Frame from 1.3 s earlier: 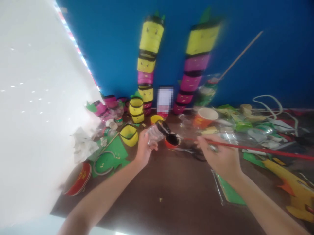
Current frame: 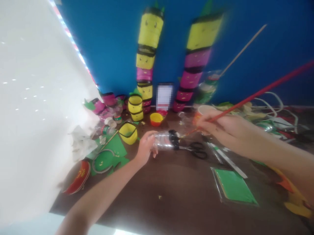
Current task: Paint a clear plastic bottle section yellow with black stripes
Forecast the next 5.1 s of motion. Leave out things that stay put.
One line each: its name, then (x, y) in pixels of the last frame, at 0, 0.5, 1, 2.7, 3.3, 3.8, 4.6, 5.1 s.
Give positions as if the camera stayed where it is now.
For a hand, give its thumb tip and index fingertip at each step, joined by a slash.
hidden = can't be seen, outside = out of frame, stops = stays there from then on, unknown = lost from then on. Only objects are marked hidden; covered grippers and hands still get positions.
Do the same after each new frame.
clear plastic bottle section with black rim: (166, 140) (166, 141) (167, 141) (164, 140) (155, 129) (161, 131) (166, 142) (167, 143)
long red paintbrush: (235, 107) (235, 108) (237, 115) (238, 153) (231, 136) (247, 140) (254, 114) (253, 119)
left hand: (154, 135)/(156, 134) (154, 135)/(157, 134) (153, 135)/(157, 135) (151, 132)/(157, 135) (146, 130)/(152, 131) (155, 136)/(153, 129) stops
right hand: (197, 120)/(199, 129) (195, 121)/(197, 130) (194, 126)/(195, 132) (192, 144)/(200, 149) (192, 134)/(191, 139) (211, 132)/(209, 135) (206, 124)/(204, 133) (207, 126)/(207, 134)

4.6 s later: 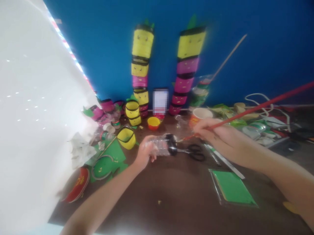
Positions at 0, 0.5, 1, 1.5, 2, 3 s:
clear plastic bottle section with black rim: (163, 146) (164, 146) (159, 140) (154, 137) (154, 138) (162, 145)
long red paintbrush: (238, 116) (238, 121) (267, 132) (244, 148) (222, 139) (229, 107)
left hand: (152, 142)/(154, 138) (152, 142)/(155, 139) (145, 137)/(153, 138) (144, 137)/(148, 135) (143, 137)/(147, 134) (151, 140)/(152, 138)
right hand: (197, 127)/(197, 135) (198, 128)/(199, 137) (223, 128)/(215, 130) (200, 138)/(197, 140) (189, 138)/(188, 142) (187, 130)/(189, 137)

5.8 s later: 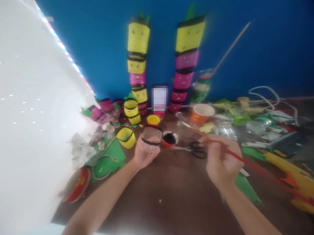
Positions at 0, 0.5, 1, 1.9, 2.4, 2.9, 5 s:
clear plastic bottle section with black rim: (151, 140) (159, 144) (164, 146) (165, 140) (165, 144) (166, 147) (167, 147)
long red paintbrush: (238, 157) (232, 154) (228, 150) (237, 109) (225, 97) (210, 84) (224, 128)
left hand: (144, 131)/(156, 141) (154, 135)/(165, 148) (155, 136)/(167, 146) (155, 147)/(159, 135) (149, 141)/(160, 138) (151, 142)/(162, 141) (151, 138)/(164, 145)
right hand: (213, 140)/(208, 139) (219, 144)/(217, 141) (218, 144)/(218, 142) (225, 106)/(223, 112) (200, 109)/(200, 121) (184, 118)/(190, 126) (192, 130)/(194, 137)

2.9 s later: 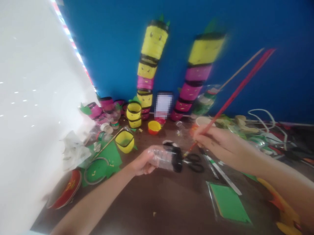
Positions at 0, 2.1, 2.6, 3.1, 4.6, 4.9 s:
long red paintbrush: (227, 104) (238, 155) (237, 163) (237, 166) (235, 159) (234, 161)
left hand: (152, 151)/(163, 150) (151, 145)/(164, 154) (151, 143)/(163, 157) (151, 142)/(165, 159) (150, 141)/(166, 159) (150, 139)/(168, 158)
right hand: (194, 134)/(196, 142) (204, 151)/(202, 156) (198, 156)/(196, 160) (195, 154)/(192, 157) (194, 150)/(192, 155) (198, 151)/(193, 153)

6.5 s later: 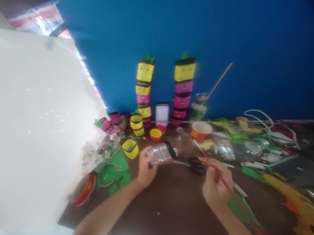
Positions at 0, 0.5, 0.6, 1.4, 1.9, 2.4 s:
clear plastic bottle section with black rim: (162, 153) (161, 152) (159, 151) (153, 144) (154, 148) (160, 149)
long red paintbrush: (221, 178) (208, 182) (208, 180) (276, 193) (224, 185) (232, 184)
left hand: (156, 160)/(154, 154) (161, 159)/(153, 148) (161, 158)/(152, 147) (157, 153)/(152, 147) (154, 153)/(156, 148) (159, 155)/(161, 151)
right hand: (210, 167)/(205, 160) (201, 168)/(199, 157) (201, 167)/(199, 156) (240, 159)/(229, 150) (210, 170)/(205, 171) (209, 170)/(204, 174)

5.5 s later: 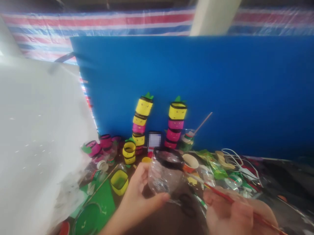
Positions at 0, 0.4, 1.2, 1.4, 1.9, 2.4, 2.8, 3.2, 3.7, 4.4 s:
clear plastic bottle section with black rim: (166, 171) (167, 173) (163, 170) (163, 171) (159, 162) (159, 163) (150, 150) (147, 176) (142, 182) (144, 181)
long red paintbrush: (233, 202) (234, 200) (237, 195) (237, 196) (253, 199) (253, 199) (264, 200) (282, 211) (289, 211) (312, 219)
left hand: (168, 195)/(159, 170) (168, 196)/(161, 170) (165, 188)/(157, 168) (164, 188)/(157, 168) (153, 172)/(147, 160) (147, 170)/(151, 166) (152, 169)/(144, 155) (154, 185)/(144, 175) (149, 188)/(139, 177) (151, 191)/(143, 186)

